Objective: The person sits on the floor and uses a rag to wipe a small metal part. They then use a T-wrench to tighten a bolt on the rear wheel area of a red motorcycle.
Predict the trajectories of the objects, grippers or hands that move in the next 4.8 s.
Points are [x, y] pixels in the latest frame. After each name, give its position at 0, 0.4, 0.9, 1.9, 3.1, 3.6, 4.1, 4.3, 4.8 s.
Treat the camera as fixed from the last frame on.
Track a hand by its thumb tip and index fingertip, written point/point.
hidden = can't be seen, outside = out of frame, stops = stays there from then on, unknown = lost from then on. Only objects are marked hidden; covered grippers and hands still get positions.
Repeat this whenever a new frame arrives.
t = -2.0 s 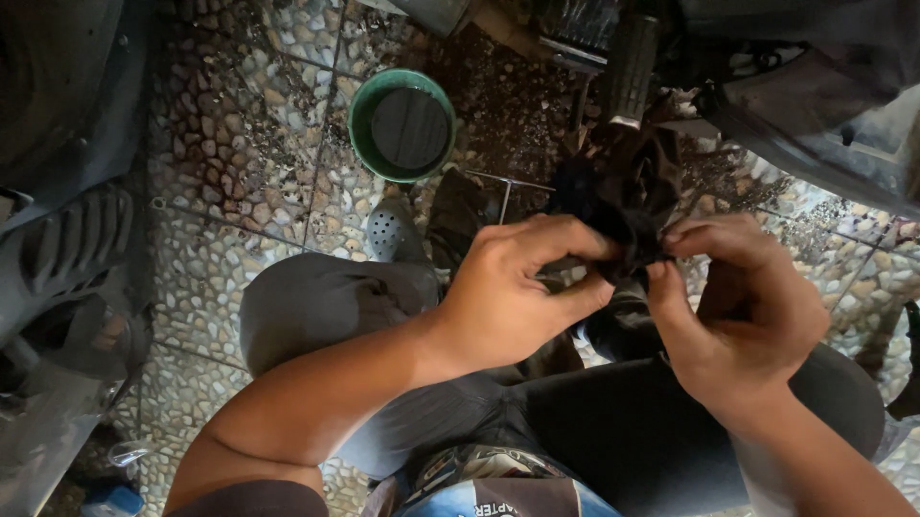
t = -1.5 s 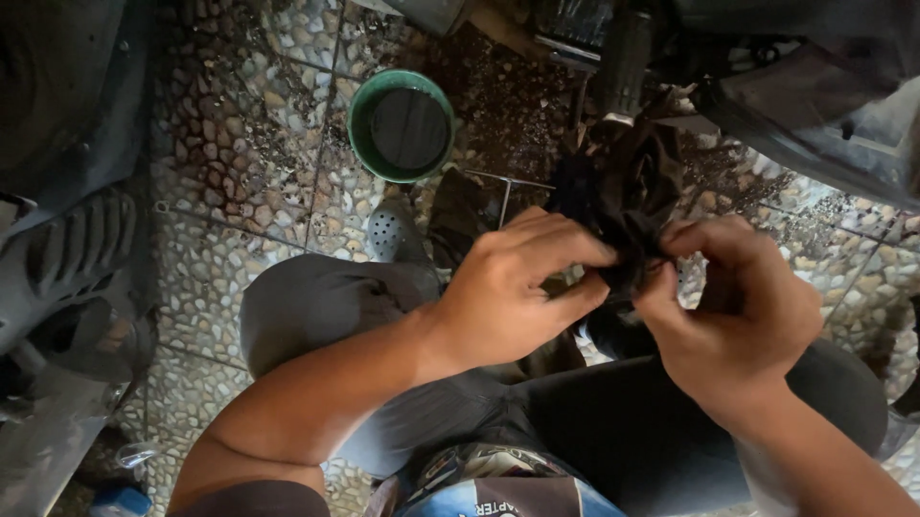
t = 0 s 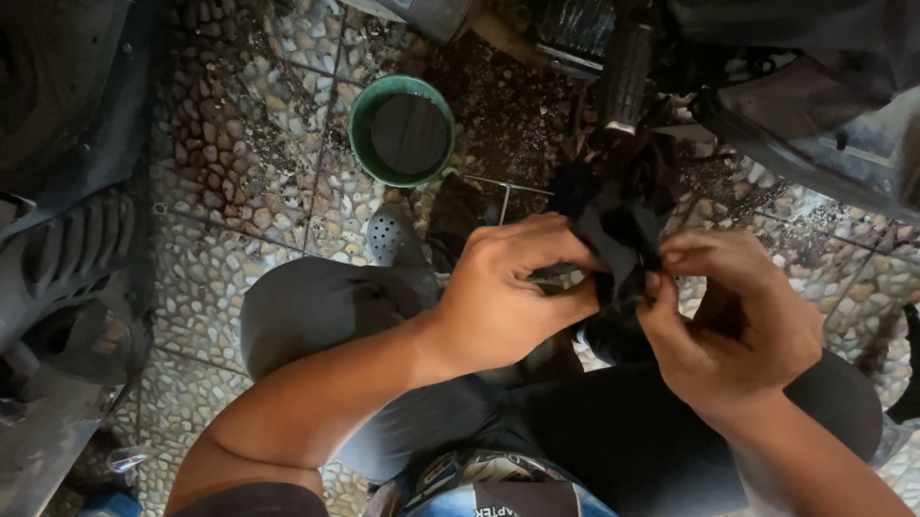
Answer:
black rag: [621, 241] [621, 241] [620, 241] [614, 230] [689, 218] [699, 166] [768, 167] [787, 178] [653, 197]
small metal bolt: hidden [643, 262] [638, 256] [626, 243] [640, 213] [733, 181] [872, 133] [807, 169] hidden
left hand: [599, 295]/[598, 265] [597, 288]/[592, 261] [592, 290]/[597, 264] [582, 269]/[589, 229] [597, 221]/[622, 182] [649, 181]/[648, 176] [650, 126]/[642, 125] [677, 179]/[703, 133] [615, 214]/[616, 188]
right hand: [661, 268]/[686, 251] [682, 257]/[705, 241] [661, 265]/[696, 255] [631, 255]/[660, 257] [837, 198]/[826, 181] [734, 199]/[777, 149] outside [871, 210]/[907, 166] [681, 220]/[715, 195]

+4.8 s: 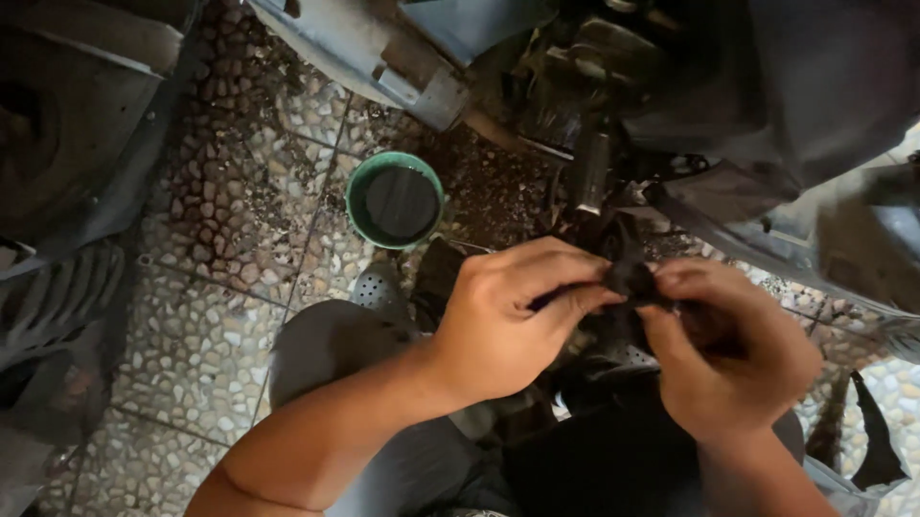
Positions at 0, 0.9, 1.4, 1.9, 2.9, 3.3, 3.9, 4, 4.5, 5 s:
black rag: [632, 279] [587, 284] [591, 288] [601, 270] [607, 287] [601, 299] [593, 303] [591, 304] [597, 279] [588, 280]
small metal bolt: hidden hidden hidden [614, 266] [609, 289] [607, 300] [606, 306] [604, 306] [597, 272] hidden
left hand: [602, 293]/[603, 272] [569, 296]/[571, 285] [571, 297]/[576, 278] [556, 271]/[563, 247] [567, 286]/[576, 263] [572, 293]/[583, 277] [576, 294]/[588, 282] [569, 296]/[584, 285] [561, 279]/[571, 253] [571, 292]/[577, 263]
right hand: [655, 297]/[681, 279] [604, 301]/[625, 285] [606, 306]/[635, 278] [640, 280]/[687, 273] [661, 289]/[691, 307] [636, 301]/[660, 288] [623, 312]/[654, 296] [628, 311]/[652, 296] [658, 267]/[678, 259] [611, 295]/[643, 295]

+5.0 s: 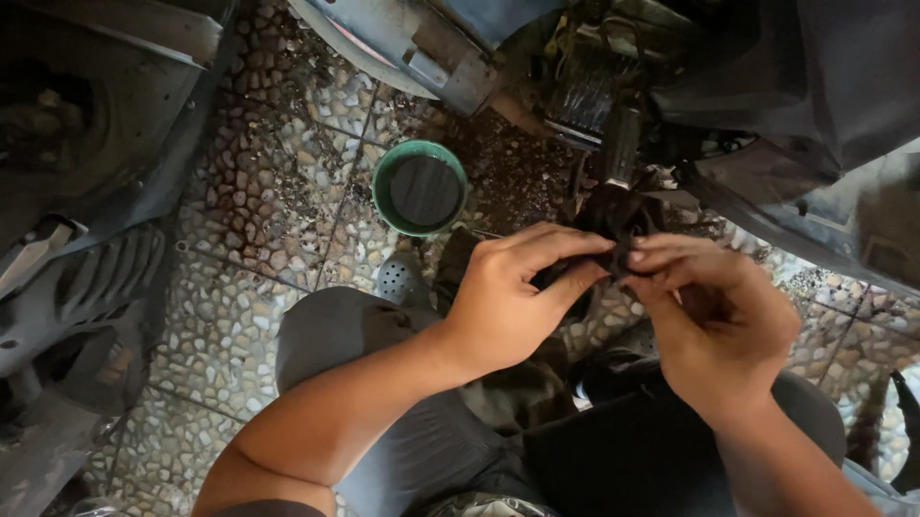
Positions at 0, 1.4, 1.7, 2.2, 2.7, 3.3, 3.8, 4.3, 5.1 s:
black rag: [615, 261] [615, 270] [601, 271] [582, 324] [595, 308] [631, 297] [611, 324] [614, 317] [613, 333]
left hand: [597, 273]/[604, 243] [587, 279]/[608, 246] [567, 269]/[586, 244] [555, 308]/[582, 281] [571, 296]/[578, 273] [615, 297]/[626, 273] [592, 326]/[606, 308] [593, 327]/[606, 306] [600, 329]/[611, 309]
right hand: [637, 277]/[672, 277] [633, 264]/[635, 245] [610, 286]/[621, 264] [600, 345]/[600, 302] [667, 285]/[665, 257] [658, 307]/[674, 278] [628, 323]/[638, 304] [628, 325]/[634, 303] [641, 317]/[635, 311]

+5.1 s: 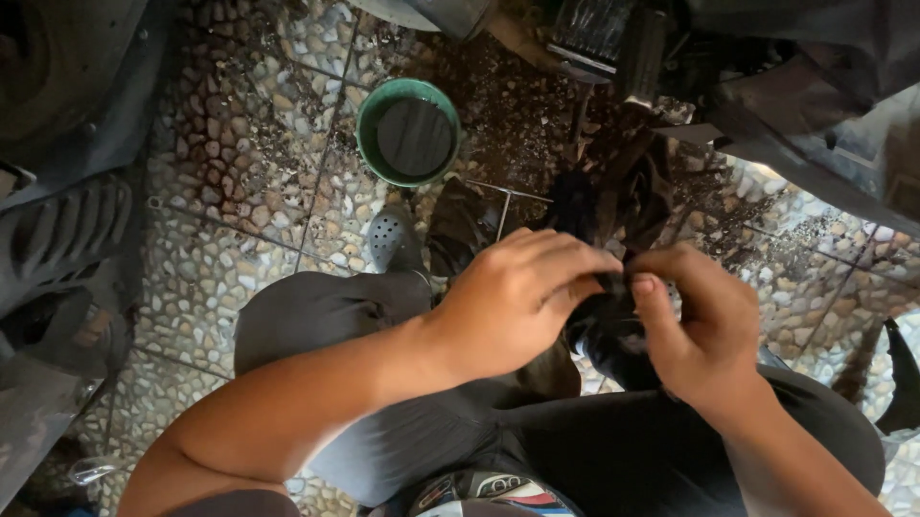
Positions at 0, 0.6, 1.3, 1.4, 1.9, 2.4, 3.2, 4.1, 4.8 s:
black rag: [611, 294] [618, 260] [621, 261] [624, 261] [615, 268] [617, 267] [634, 254] [611, 296] [567, 271]
left hand: [596, 291]/[610, 266] [593, 261]/[596, 233] [597, 268]/[600, 234] [599, 274]/[608, 241] [591, 275]/[603, 248] [594, 276]/[606, 250] [584, 254]/[600, 243] [592, 285]/[605, 262] [564, 203]/[570, 181]
right hand: [643, 277]/[636, 269] [643, 272]/[665, 251] [646, 271]/[670, 251] [642, 268]/[666, 248] [633, 268]/[649, 249] [631, 269]/[649, 250] [668, 260]/[700, 243] [635, 286]/[644, 262] [590, 198]/[616, 197]

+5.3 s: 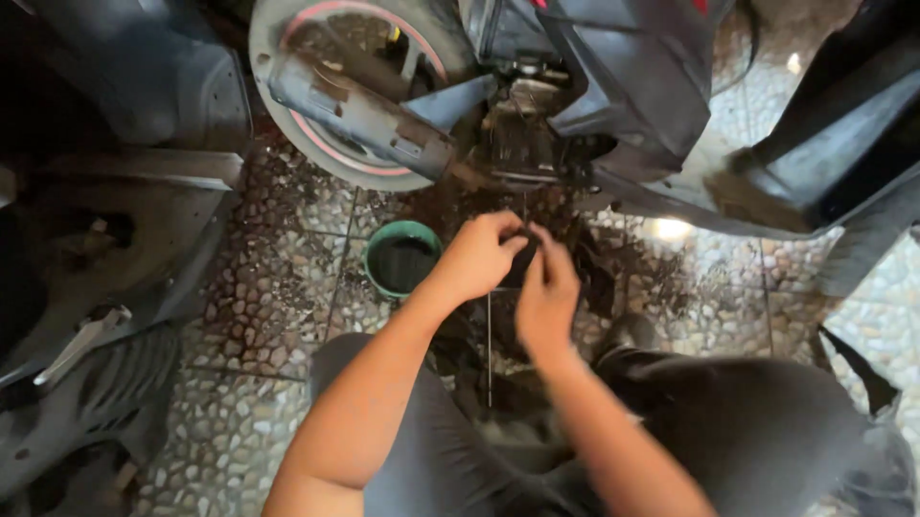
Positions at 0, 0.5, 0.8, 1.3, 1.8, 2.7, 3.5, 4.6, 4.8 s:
black rag: [519, 258] [537, 256] [551, 235] [541, 231] [503, 221] [519, 253] [528, 325] [521, 307] [523, 309]
left hand: [524, 240]/[520, 233] [523, 253]/[523, 241] [531, 239]/[529, 229] [539, 223]/[539, 211] [502, 213]/[506, 203] [512, 244]/[514, 234] [513, 318]/[512, 308] stops
right hand: [534, 250]/[528, 231] [531, 265]/[531, 242] [538, 257]/[539, 229] [552, 248]/[554, 230] [520, 242]/[527, 227] [531, 257]/[532, 241] [533, 316]/[529, 305] [528, 307]/[531, 303] [529, 308]/[532, 302]

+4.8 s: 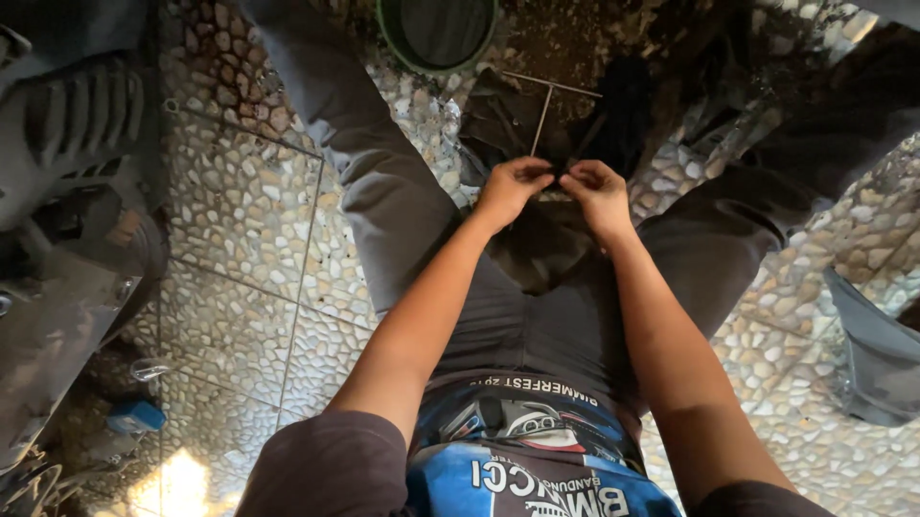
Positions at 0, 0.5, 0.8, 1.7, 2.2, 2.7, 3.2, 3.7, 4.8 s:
black rag: [556, 184] [548, 187] [550, 179] [541, 194] [552, 149] [561, 135] [547, 160] [570, 185] hidden
metal T-wrench: [539, 132] [539, 132] [539, 132] [539, 132] [539, 132] [539, 132] [515, 135] [567, 149] outside
left hand: [550, 179]/[549, 166] [532, 169]/[528, 160] [523, 170]/[520, 147] [487, 172]/[483, 170] [491, 125]/[487, 125] [486, 122]/[485, 121] [501, 155]/[505, 151] [523, 184]/[533, 184] outside
right hand: [567, 177]/[574, 170] [561, 182]/[566, 176] [567, 180]/[569, 177] [575, 181]/[571, 179] [579, 124]/[580, 126] [594, 124]/[602, 119] [574, 161]/[583, 157] [683, 83]/[654, 94] [486, 212]/[484, 189]

